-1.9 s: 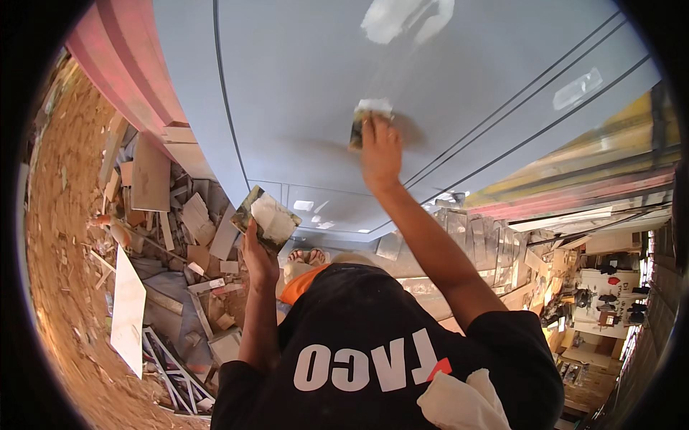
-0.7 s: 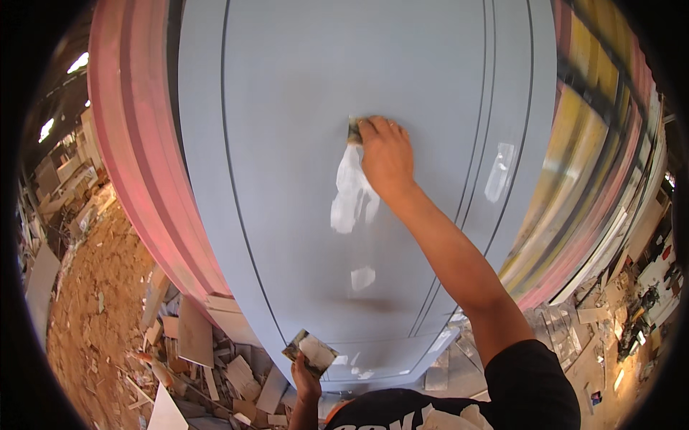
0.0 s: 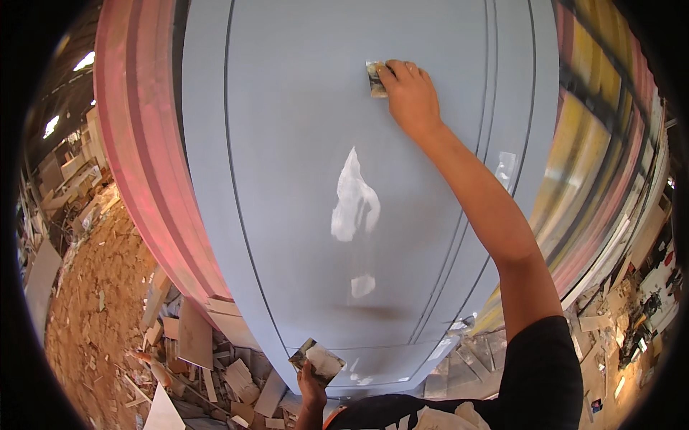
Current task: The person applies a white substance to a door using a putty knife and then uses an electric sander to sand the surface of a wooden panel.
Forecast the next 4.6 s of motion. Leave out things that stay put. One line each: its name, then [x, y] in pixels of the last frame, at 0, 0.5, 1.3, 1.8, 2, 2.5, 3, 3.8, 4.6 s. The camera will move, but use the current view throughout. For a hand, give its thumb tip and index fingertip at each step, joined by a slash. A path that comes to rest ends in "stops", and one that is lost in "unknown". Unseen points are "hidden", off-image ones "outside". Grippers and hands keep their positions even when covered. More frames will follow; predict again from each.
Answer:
small metal putty knife: [377, 78] [402, 81] [403, 47] [349, 229] [368, 316] [379, 379] [383, 415] outside outside
wide metal scraper plate with putty: [318, 362] [314, 357] [326, 357] [328, 359] [329, 365] [353, 381] [371, 414] outside outside
left hand: [306, 363]/[313, 358] [304, 356]/[312, 351] [315, 355]/[321, 350] [318, 357]/[324, 353] [328, 373]/[328, 364] [365, 398]/[353, 378] [365, 412]/[368, 404] outside outside/[485, 429]
right hand: [395, 85]/[382, 69] [420, 94]/[405, 77] [426, 59]/[408, 49] [362, 234]/[360, 229] [378, 321]/[363, 312] [384, 385]/[372, 376] [381, 423]/[376, 415] outside outside

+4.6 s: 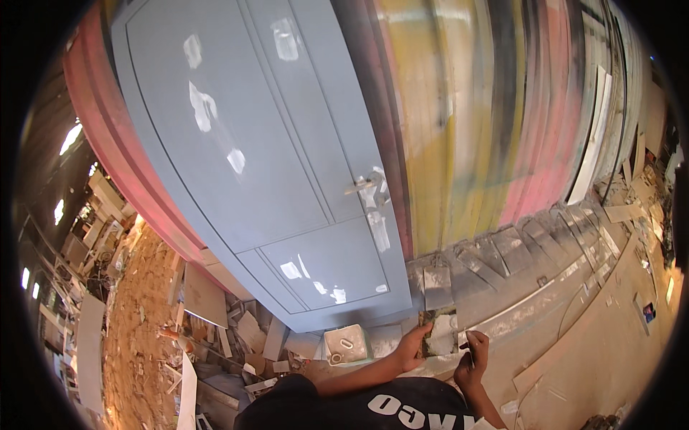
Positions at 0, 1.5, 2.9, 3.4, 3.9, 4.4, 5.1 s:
small metal putty knife: [463, 340] [579, 397] outside outside outside outside outside
wide metal scraper plate with putty: [439, 332] [597, 379] outside outside outside hidden hidden
left hand: [429, 323]/[444, 323] [585, 368]/[575, 382] outside outside outside outside unknown
right hand: [468, 357]/[465, 336] [580, 389]/[566, 388] outside outside outside outside outside

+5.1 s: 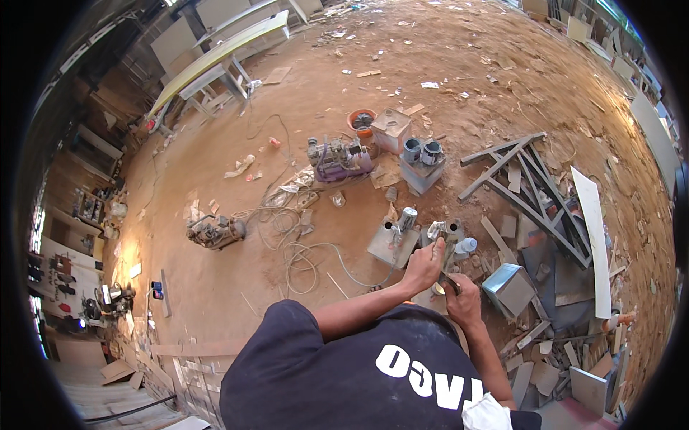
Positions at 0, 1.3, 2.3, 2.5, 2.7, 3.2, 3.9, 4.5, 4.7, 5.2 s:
small metal putty knife: [449, 282] [435, 303] [449, 299] [451, 292] [447, 289] [442, 316] [436, 306] stops
wide metal scraper plate with putty: [442, 255] [420, 276] [437, 284] [442, 283] [438, 288] [414, 303] [419, 300] stops
left hand: [442, 240]/[438, 254] [416, 268]/[425, 268] [427, 287]/[428, 287] [433, 286]/[432, 288] [429, 290]/[427, 293] [401, 308]/[399, 306] [383, 299]/[381, 298] [358, 341]/[352, 323] [351, 346]/[344, 328] [341, 353]/[334, 335]
right hand: [445, 285]/[446, 279] [421, 312]/[424, 296] [443, 316]/[443, 305] [445, 307]/[444, 298] [447, 299]/[446, 291] [439, 318]/[440, 320] [416, 376]/[416, 377] [436, 405]/[433, 407] [441, 404]/[438, 412] [440, 407]/[435, 407]

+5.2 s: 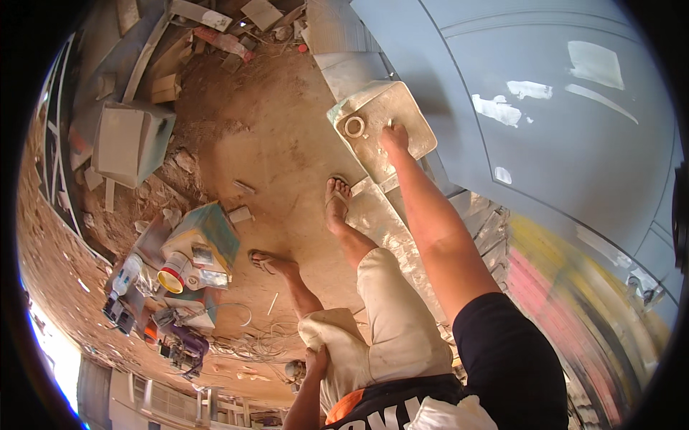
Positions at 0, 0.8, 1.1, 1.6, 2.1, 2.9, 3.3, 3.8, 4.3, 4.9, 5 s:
square teal tin can with top handle: [383, 129] [266, 191] [242, 190] stops
left hand: [324, 344]/[310, 348] [315, 348]/[303, 351] [295, 349]/[283, 350] [266, 324]/[263, 320] [297, 303]/[294, 296] [240, 325]/[244, 321] [256, 344]/[257, 335] [288, 374]/[293, 366] [315, 380]/[321, 370] [320, 378]/[327, 369] [316, 379]/[321, 370]
right hand: [381, 125]/[385, 128] [261, 192]/[268, 199] [238, 212]/[243, 210] [395, 253]/[397, 251] [396, 253]/[394, 249] [361, 288]/[359, 280] [353, 313]/[355, 300] [285, 307]/[285, 289] [208, 297]/[211, 283] [200, 308]/[201, 293] [203, 314]/[204, 299]

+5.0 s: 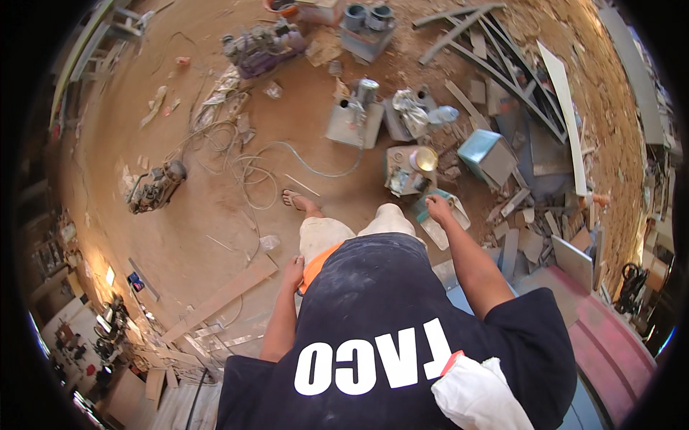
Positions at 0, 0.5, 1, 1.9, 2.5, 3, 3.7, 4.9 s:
left hand: [302, 256]/[301, 257] [203, 211]/[210, 210] [73, 323]/[73, 322] unknown
right hand: [426, 199]/[427, 198] [328, 168]/[331, 167] [95, 189]/[107, 194] unknown

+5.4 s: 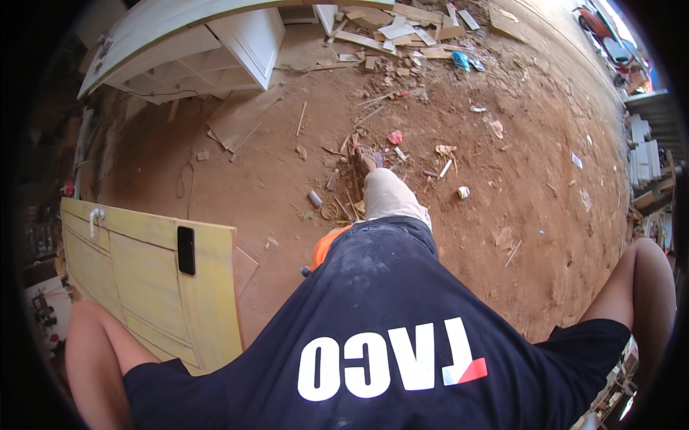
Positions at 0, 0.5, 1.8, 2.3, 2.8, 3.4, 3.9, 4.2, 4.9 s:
corded electric sander: hidden hidden [105, 48] [105, 48] [105, 48] [105, 48] [115, 39] [90, 36] hidden

